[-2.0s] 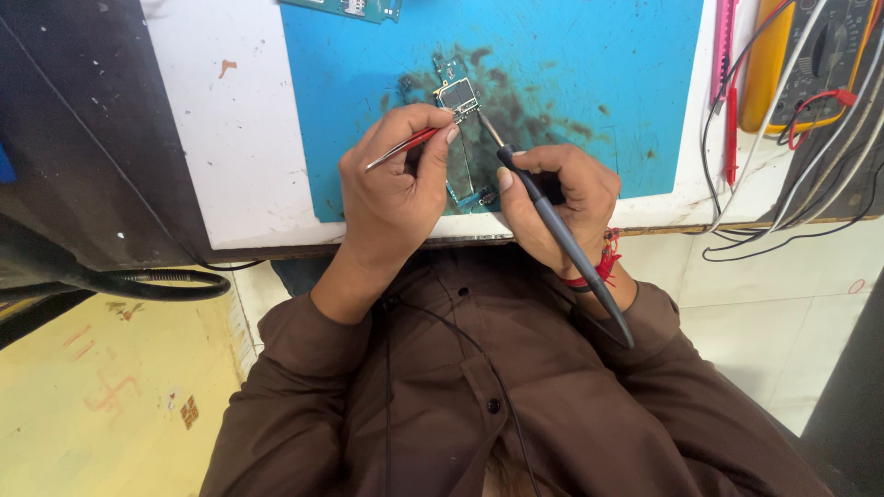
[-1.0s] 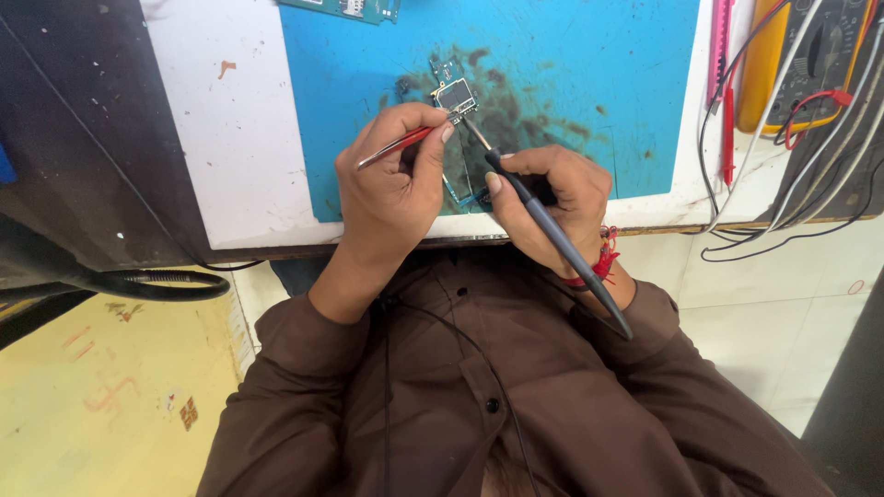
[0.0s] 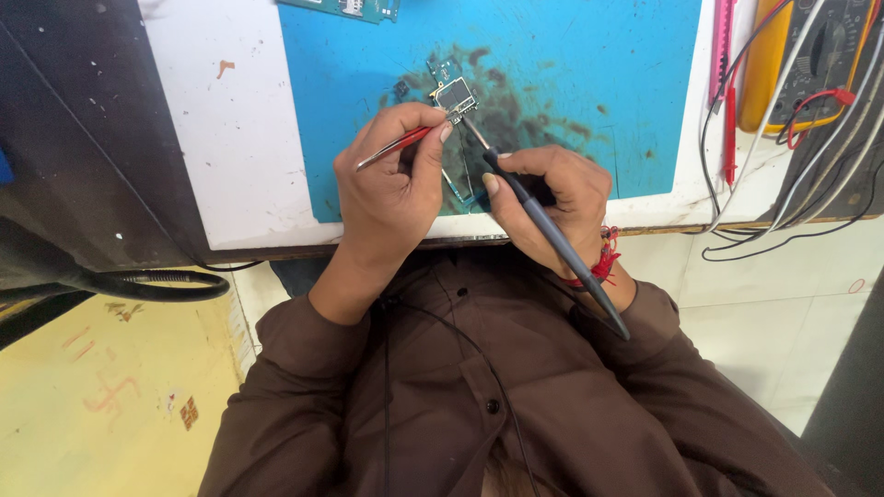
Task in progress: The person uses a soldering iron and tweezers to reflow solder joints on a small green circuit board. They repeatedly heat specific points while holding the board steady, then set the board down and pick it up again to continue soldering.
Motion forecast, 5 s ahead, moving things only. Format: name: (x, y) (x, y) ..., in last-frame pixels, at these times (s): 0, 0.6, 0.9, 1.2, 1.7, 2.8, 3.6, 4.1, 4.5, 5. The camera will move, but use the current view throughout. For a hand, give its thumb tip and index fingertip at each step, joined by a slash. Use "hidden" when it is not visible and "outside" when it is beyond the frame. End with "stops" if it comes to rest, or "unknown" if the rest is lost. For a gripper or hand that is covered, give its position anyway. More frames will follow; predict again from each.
red tweezers: (405, 141) (407, 141) (400, 141) (365, 133) (391, 134) (399, 134) (399, 135) (401, 136) (387, 129) (375, 121)
left hand: (443, 123)/(436, 115) (444, 123)/(438, 113) (442, 124)/(433, 114) (409, 119)/(395, 104) (431, 118)/(424, 112) (435, 119)/(426, 118) (438, 121)/(427, 119) (439, 121)/(428, 117) (431, 114)/(418, 112) (419, 111)/(404, 103)

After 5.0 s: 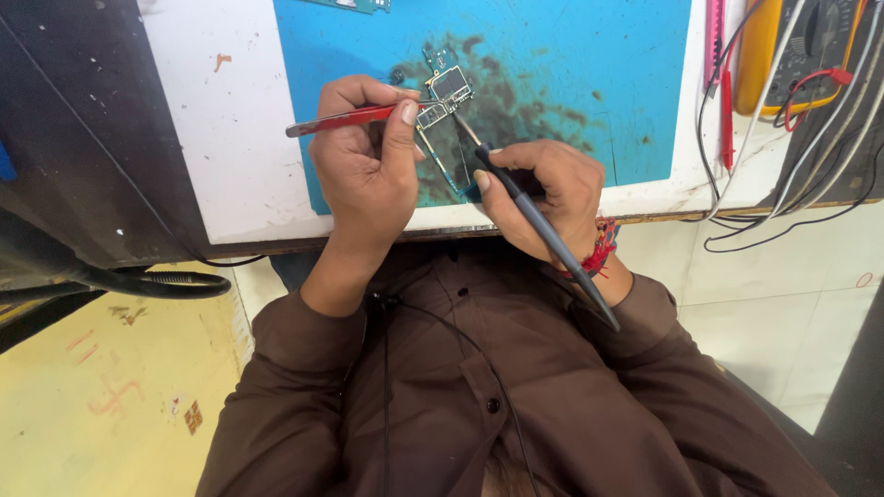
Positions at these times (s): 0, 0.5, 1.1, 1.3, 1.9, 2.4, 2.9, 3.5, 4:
soldering iron with dark gray handle: (522, 200) (522, 201) (525, 199) (524, 199) (527, 199) (521, 198) (523, 198) (527, 196) (501, 195)
red tweezers: (366, 115) (394, 129) (398, 129) (398, 129) (396, 129) (393, 130) (394, 131) (395, 130) (348, 128)
left hand: (410, 104)/(394, 96) (432, 115)/(423, 110) (433, 114)/(425, 114) (434, 115)/(424, 114) (434, 116)/(424, 115) (431, 116)/(424, 116) (433, 116)/(422, 116) (433, 115)/(423, 116) (388, 114)/(371, 105)
right hand: (484, 173)/(499, 157) (483, 173)/(499, 157) (487, 169)/(503, 155) (486, 169)/(503, 155) (490, 165)/(505, 152) (485, 168)/(500, 153) (487, 166)/(503, 151) (491, 161)/(510, 146) (454, 191)/(475, 133)

